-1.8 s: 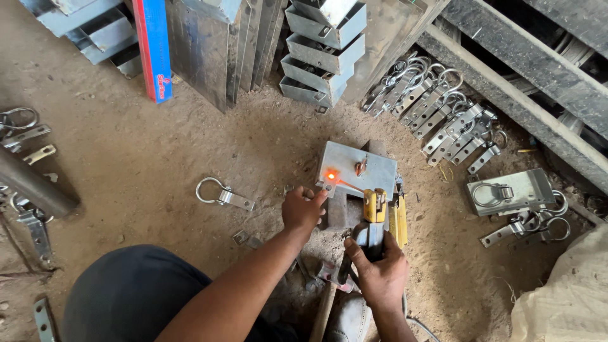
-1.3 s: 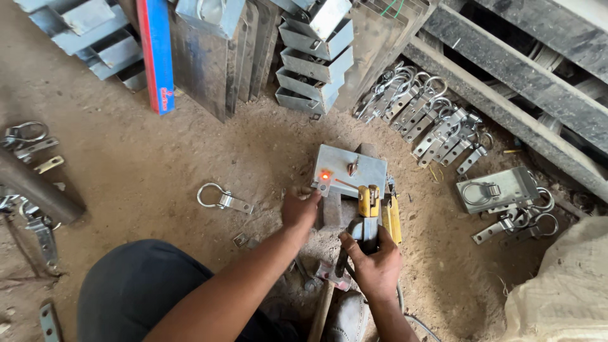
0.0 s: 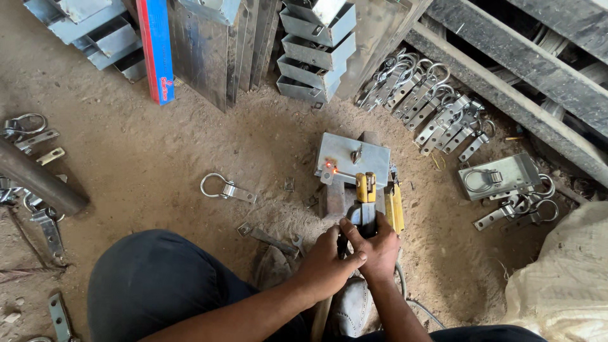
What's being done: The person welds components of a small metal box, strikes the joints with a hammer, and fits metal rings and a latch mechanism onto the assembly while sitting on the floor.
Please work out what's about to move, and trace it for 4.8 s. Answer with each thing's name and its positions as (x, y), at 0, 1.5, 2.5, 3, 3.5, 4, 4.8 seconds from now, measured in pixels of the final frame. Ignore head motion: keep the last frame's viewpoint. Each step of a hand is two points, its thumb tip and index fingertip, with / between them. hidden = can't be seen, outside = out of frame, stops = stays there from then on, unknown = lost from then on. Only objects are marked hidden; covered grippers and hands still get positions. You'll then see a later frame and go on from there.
yellow and black welding electrode holder: (367, 207) (367, 206) (375, 206) (337, 220) (329, 219) stops
left hand: (362, 257)/(347, 233) (364, 256)/(343, 227) (372, 263)/(340, 223) (346, 245)/(341, 250) (337, 245)/(334, 247) (343, 244)/(331, 242) (342, 247)/(334, 242)
right hand: (344, 222)/(362, 227) (348, 222)/(363, 220) (352, 221)/(368, 228) (328, 239)/(353, 217) (334, 240)/(348, 218) (324, 239)/(350, 213) (319, 240)/(346, 215)

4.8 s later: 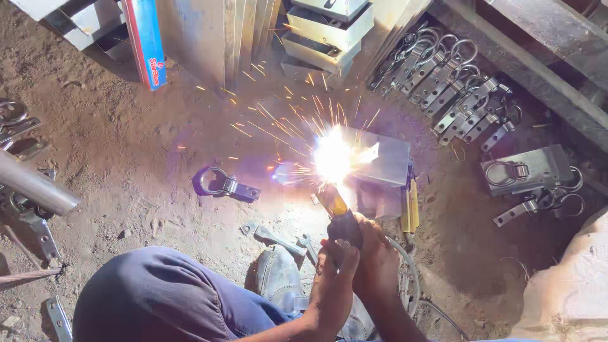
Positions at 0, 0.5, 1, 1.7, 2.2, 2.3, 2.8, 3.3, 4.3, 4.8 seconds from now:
yellow and black welding electrode holder: (340, 219) (361, 213) (378, 207) (369, 206) (399, 204) (401, 204) (584, 247) (544, 215) (499, 185) (498, 189)
left hand: (352, 249)/(343, 240) (366, 252)/(339, 231) (376, 258)/(351, 233) (369, 254)/(350, 236) (370, 253)/(366, 233) (369, 254)/(369, 237) (350, 211)/(356, 204) (273, 101)/(280, 86) unknown
right hand: (327, 243)/(356, 216) (351, 234)/(364, 223) (355, 226)/(370, 217) (344, 227)/(370, 237) (371, 221)/(385, 212) (372, 220)/(387, 212) (590, 230)/(585, 220) (525, 219)/(530, 207) (469, 199)/(484, 189) (472, 205)/(480, 195)

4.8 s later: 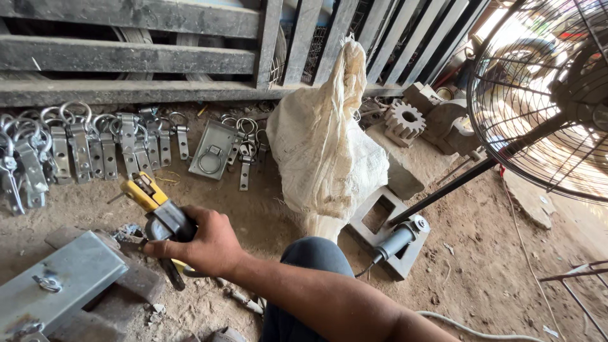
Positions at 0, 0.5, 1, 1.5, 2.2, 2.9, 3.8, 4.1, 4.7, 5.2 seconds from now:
yellow and black welding electrode holder: (166, 217) (173, 214) (193, 201) (169, 210) (184, 224) (164, 234) (157, 243) (153, 246) stops
right hand: (151, 253)/(171, 226) (166, 245)/(176, 227) (183, 230)/(192, 214) (148, 229)/(162, 225) (174, 237)/(181, 235) (150, 256)/(167, 240) (140, 273)/(164, 253) (135, 277)/(161, 255) (139, 278)/(161, 261) (137, 277)/(160, 255)

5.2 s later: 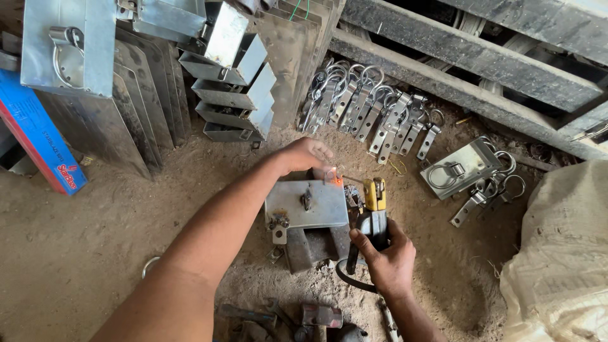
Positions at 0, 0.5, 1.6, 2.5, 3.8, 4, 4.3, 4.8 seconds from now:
left hand: (329, 170)/(330, 158) (329, 169)/(329, 160) (331, 150)/(324, 159) (331, 150)/(324, 160) (325, 169)/(329, 155) (327, 164)/(329, 155) (330, 157)/(329, 155) (328, 151)/(329, 152)

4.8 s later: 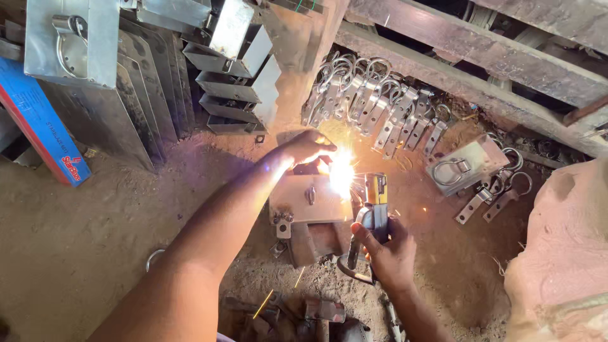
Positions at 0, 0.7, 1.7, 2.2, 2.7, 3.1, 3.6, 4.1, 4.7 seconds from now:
yellow and black welding electrode holder: (375, 214) (391, 211) (384, 213) (351, 222) (345, 218) stops
left hand: (333, 149)/(333, 150) (331, 137)/(330, 153) (328, 172)/(331, 164) (313, 133)/(309, 137) (293, 125)/(280, 140) (261, 123)/(255, 130) (256, 124)/(250, 129) (259, 124)/(251, 127) (259, 124)/(252, 124)
right hand: (354, 225)/(367, 229) (370, 220)/(378, 217) (363, 224)/(377, 217) (341, 245)/(363, 215) (336, 243)/(360, 208) (332, 239)/(357, 210) stops

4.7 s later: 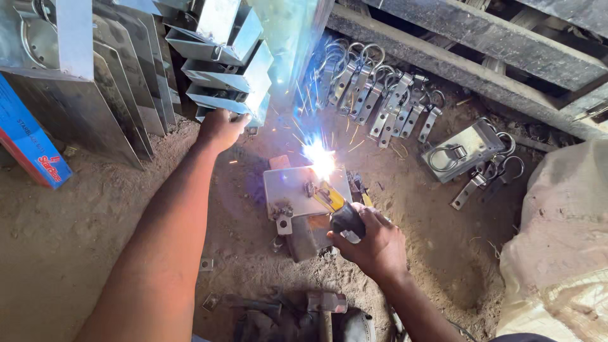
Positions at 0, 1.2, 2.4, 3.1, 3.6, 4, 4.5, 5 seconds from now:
yellow and black welding electrode holder: (341, 212) (387, 198) (515, 226) (485, 222) (485, 223) (439, 204) (422, 232) (433, 260)
left hand: (249, 116)/(241, 116) (245, 118)/(237, 126) (176, 243)/(177, 233) (188, 253)/(183, 243) (188, 245)/(183, 235) (184, 241)/(184, 231) outside outside/(255, 341)
right hand: (331, 236)/(352, 206) (365, 210)/(378, 205) (510, 202)/(499, 200) (475, 217)/(470, 207) (465, 227)/(467, 216) (429, 234)/(447, 215) (432, 245)/(430, 231) (432, 255)/(436, 250)

